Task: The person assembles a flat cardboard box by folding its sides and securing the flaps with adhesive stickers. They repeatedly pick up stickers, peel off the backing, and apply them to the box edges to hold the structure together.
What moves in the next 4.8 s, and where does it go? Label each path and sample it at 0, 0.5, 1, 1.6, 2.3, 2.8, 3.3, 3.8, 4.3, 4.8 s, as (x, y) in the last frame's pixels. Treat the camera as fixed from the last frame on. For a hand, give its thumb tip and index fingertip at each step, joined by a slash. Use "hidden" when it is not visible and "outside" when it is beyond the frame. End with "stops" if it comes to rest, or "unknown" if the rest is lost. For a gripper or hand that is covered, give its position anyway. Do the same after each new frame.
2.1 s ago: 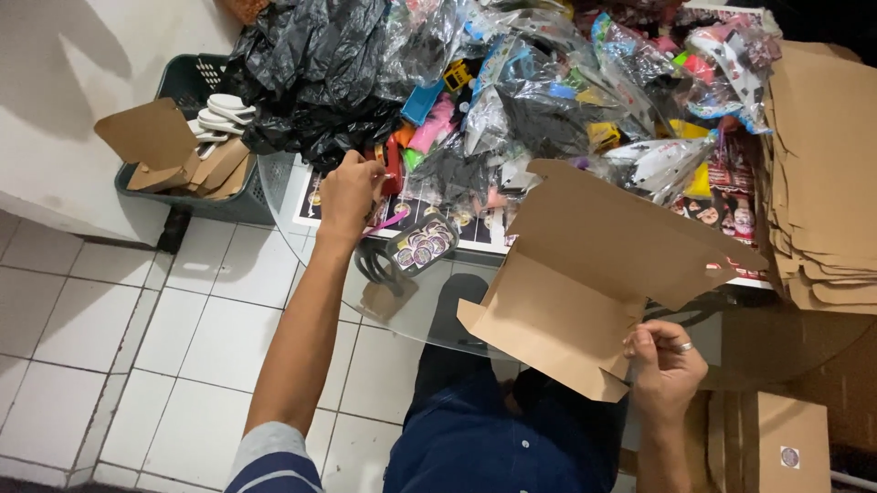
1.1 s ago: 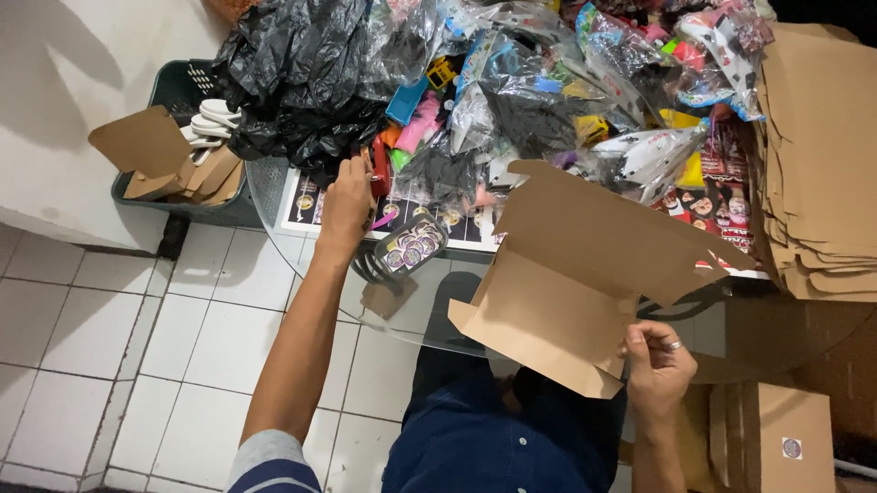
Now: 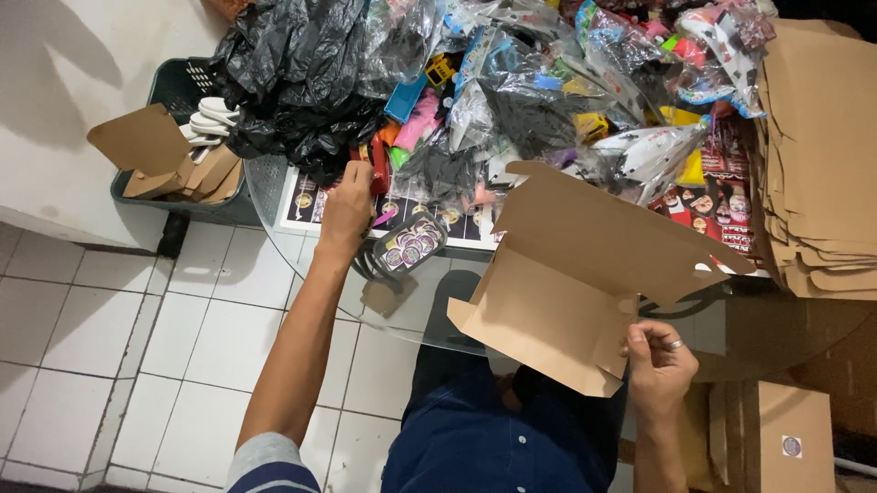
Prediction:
left hand: (356, 192)/(367, 183) (372, 182)/(369, 181) (365, 180)/(366, 183) (362, 199)/(361, 198) (374, 181)/(374, 186) (376, 187)/(380, 191) (394, 194)/(397, 201) (623, 323)/(626, 333) (636, 328)/(635, 337) (645, 334)/(638, 335)
right hand: (634, 329)/(630, 332) (634, 329)/(629, 331) (634, 328)/(631, 329) (635, 328)/(630, 332) (636, 327)/(631, 328) (635, 322)/(631, 325) (673, 322)/(667, 320) (657, 339)/(652, 331) (645, 328)/(640, 324) (652, 329)/(646, 338)

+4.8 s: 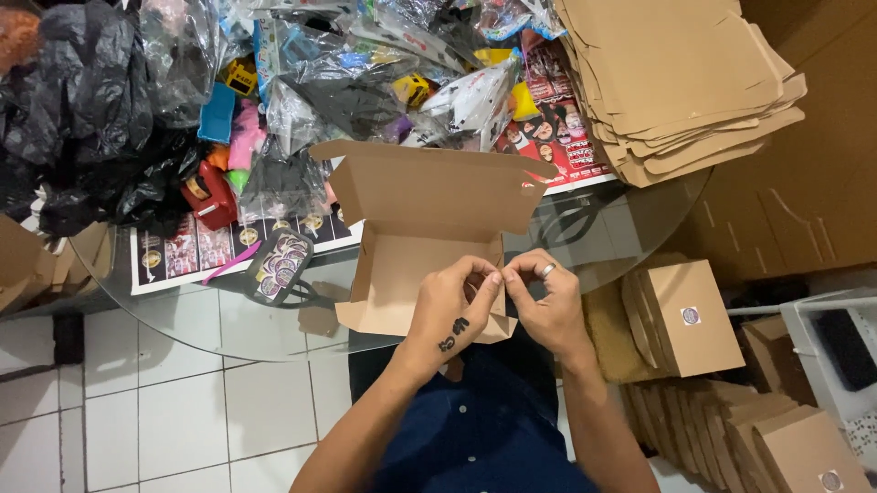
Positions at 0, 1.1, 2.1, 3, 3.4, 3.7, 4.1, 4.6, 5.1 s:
left hand: (497, 276)/(496, 278) (469, 272)/(466, 259) (516, 211)/(518, 211) (514, 198)/(510, 202) (515, 201)/(509, 202) (520, 202)/(507, 195) (517, 216)/(512, 215) (521, 207)/(515, 206) (519, 206)/(516, 205)
right hand: (506, 268)/(505, 278) (523, 189)/(537, 177) (532, 197)/(540, 171) (526, 199)/(541, 172) stops

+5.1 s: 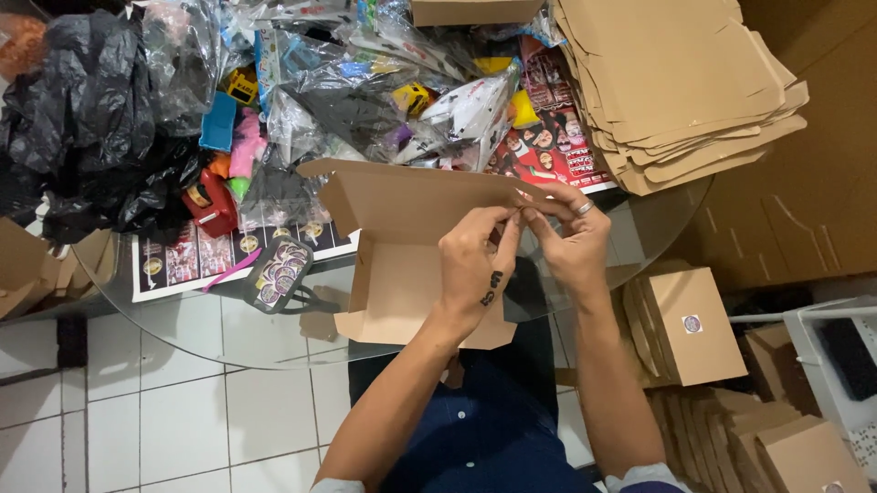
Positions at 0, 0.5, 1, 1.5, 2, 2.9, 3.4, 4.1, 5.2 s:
brown folding cardboard box: (422, 246) (423, 246) (414, 251) (421, 245) (432, 243) (417, 257) (409, 270) stops
left hand: (517, 215)/(514, 215) (511, 215)/(511, 210) (506, 209)/(505, 208) (471, 238)/(476, 227) (381, 247)/(383, 231) (493, 234)/(502, 230) (495, 236)/(497, 233) (505, 233)/(500, 238) (496, 228)/(501, 224)
right hand: (521, 210)/(536, 181) (516, 207)/(517, 196) (512, 205)/(506, 202) (517, 203)/(515, 199) (527, 194)/(525, 194) (523, 204)/(518, 203) (515, 224)/(516, 218) (506, 222)/(508, 227) (502, 233)/(508, 226)

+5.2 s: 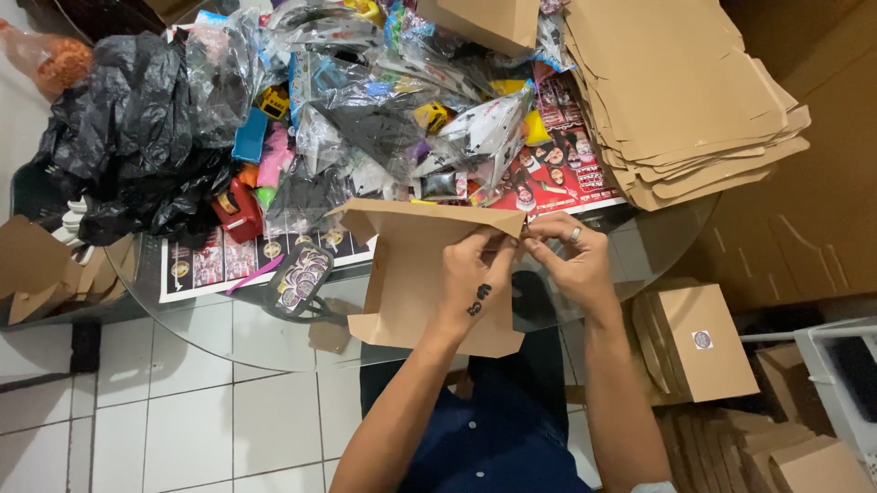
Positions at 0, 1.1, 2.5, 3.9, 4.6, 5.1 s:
brown folding cardboard box: (430, 270) (442, 263) (478, 282) (480, 289) (468, 288) (465, 269)
left hand: (512, 236)/(517, 231) (519, 222)/(529, 226) (505, 264)/(513, 241) (396, 255)/(418, 251) (382, 250)/(398, 234) (374, 234)/(380, 230)
right hand: (518, 241)/(523, 234) (533, 235)/(534, 233) (568, 219)/(570, 218) (552, 201)/(552, 199) (548, 205)/(547, 202) (554, 213)/(576, 196)

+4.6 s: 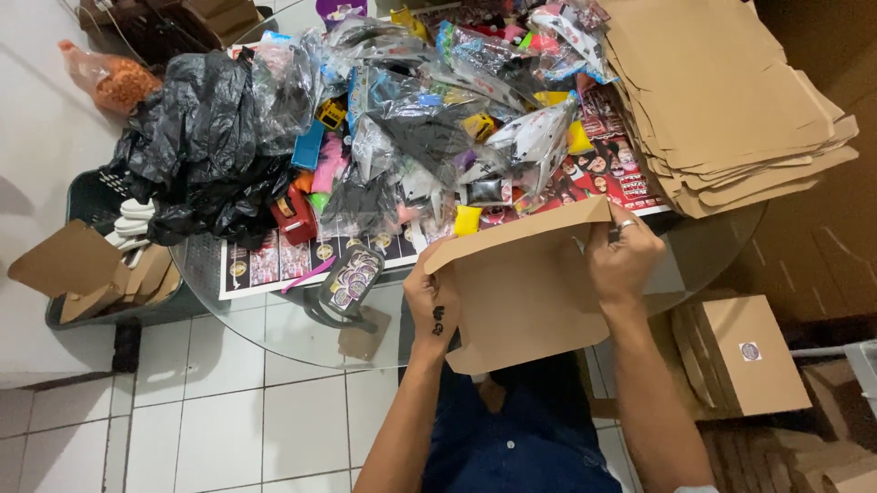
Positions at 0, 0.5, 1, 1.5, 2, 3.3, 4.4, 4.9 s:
brown folding cardboard box: (522, 288) (520, 269) (525, 266) (527, 263) (533, 265) (531, 256) (524, 264) (525, 262)
left hand: (443, 249)/(457, 234) (433, 234)/(437, 231) (445, 237)/(450, 233) (449, 231)/(450, 231) (459, 233)/(460, 229) (465, 235)/(465, 228) (459, 232)/(459, 219) (459, 237)/(459, 227)
right hand: (600, 209)/(599, 206) (615, 214)/(638, 197) (458, 241)/(469, 249) (463, 238)/(467, 245) (473, 238)/(479, 243) (478, 232)/(469, 236) (467, 229)/(463, 244) (467, 236)/(461, 253)

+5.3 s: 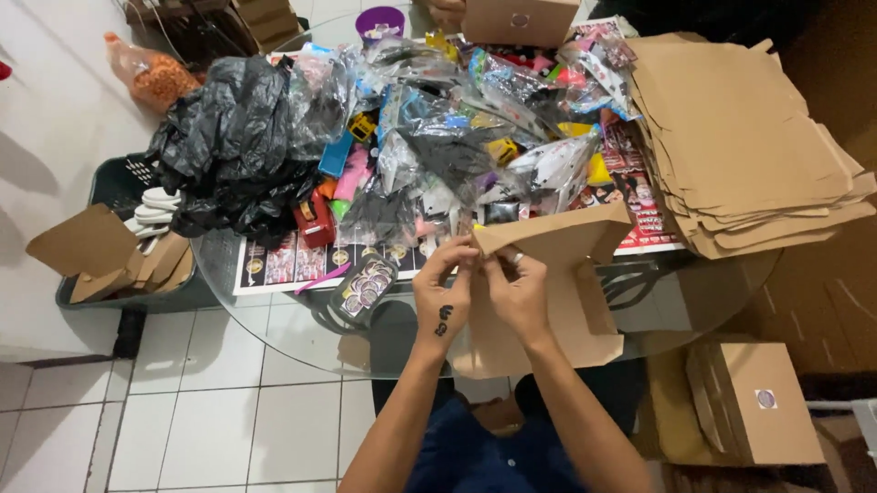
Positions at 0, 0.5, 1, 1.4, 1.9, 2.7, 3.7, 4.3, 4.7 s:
brown folding cardboard box: (543, 288) (561, 288) (541, 278) (524, 258) (515, 270) (524, 273) (518, 281) (514, 271) (524, 255)
left hand: (471, 255)/(479, 250) (480, 263)/(467, 243) (478, 271)/(464, 236) (454, 253)/(433, 213) (586, 359)/(573, 331) (511, 353)/(499, 335) (465, 318)/(456, 348) (440, 306)/(447, 313) (507, 352)/(492, 322)
right hand: (482, 247)/(474, 258) (480, 245)/(490, 264) (463, 235)/(475, 251) (508, 264)/(514, 257) (585, 292)/(583, 306) (586, 286)/(576, 293) (590, 296)/(584, 294) stops

